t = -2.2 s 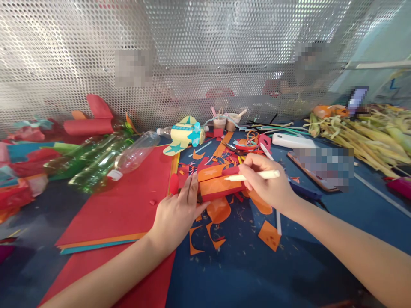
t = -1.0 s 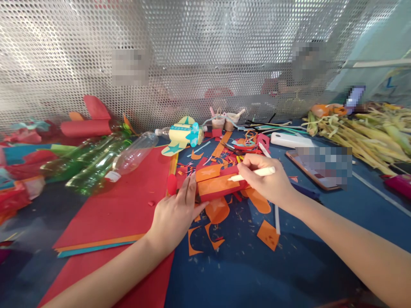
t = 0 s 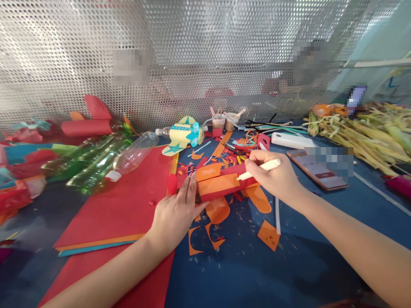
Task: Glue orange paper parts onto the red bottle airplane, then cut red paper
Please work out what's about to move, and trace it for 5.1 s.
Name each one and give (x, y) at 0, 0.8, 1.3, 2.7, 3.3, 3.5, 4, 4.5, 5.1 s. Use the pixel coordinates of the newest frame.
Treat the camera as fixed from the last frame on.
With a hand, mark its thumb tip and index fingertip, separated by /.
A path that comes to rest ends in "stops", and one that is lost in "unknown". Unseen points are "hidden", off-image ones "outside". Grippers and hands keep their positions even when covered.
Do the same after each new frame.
white marker pen: (259, 169) (255, 160) (257, 166) (231, 193) (230, 194) (230, 194) (230, 193) stops
left hand: (202, 200)/(194, 179) (202, 198)/(192, 178) (197, 197)/(195, 187) (191, 203)/(200, 193) stops
right hand: (247, 162)/(258, 175) (246, 150)/(250, 162) (247, 161)/(247, 167) (224, 191)/(229, 196) (222, 192)/(229, 197) (223, 192)/(229, 197) (222, 190)/(229, 195) stops

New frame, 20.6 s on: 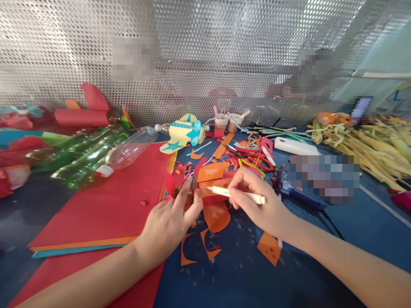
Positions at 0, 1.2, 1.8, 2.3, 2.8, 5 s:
white marker pen: (236, 194) (240, 194) (239, 195) (239, 196) (247, 182) (244, 193)
right hand: (229, 190)/(235, 196) (231, 189)/(238, 195) (232, 191)/(237, 197) (231, 192)/(237, 198) (238, 176)/(238, 180) (230, 189)/(240, 191)

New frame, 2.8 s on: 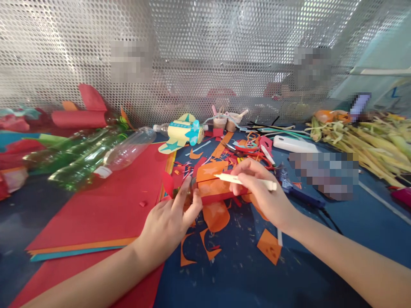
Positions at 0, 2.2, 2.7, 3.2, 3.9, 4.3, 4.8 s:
white marker pen: (246, 181) (244, 192) (242, 192) (243, 189) (247, 186) (244, 188) (247, 185)
right hand: (237, 175)/(237, 180) (229, 188)/(239, 191) (228, 188)/(238, 191) (230, 185)/(240, 188) (233, 181)/(242, 186) (230, 183)/(240, 186) (233, 180)/(243, 185)

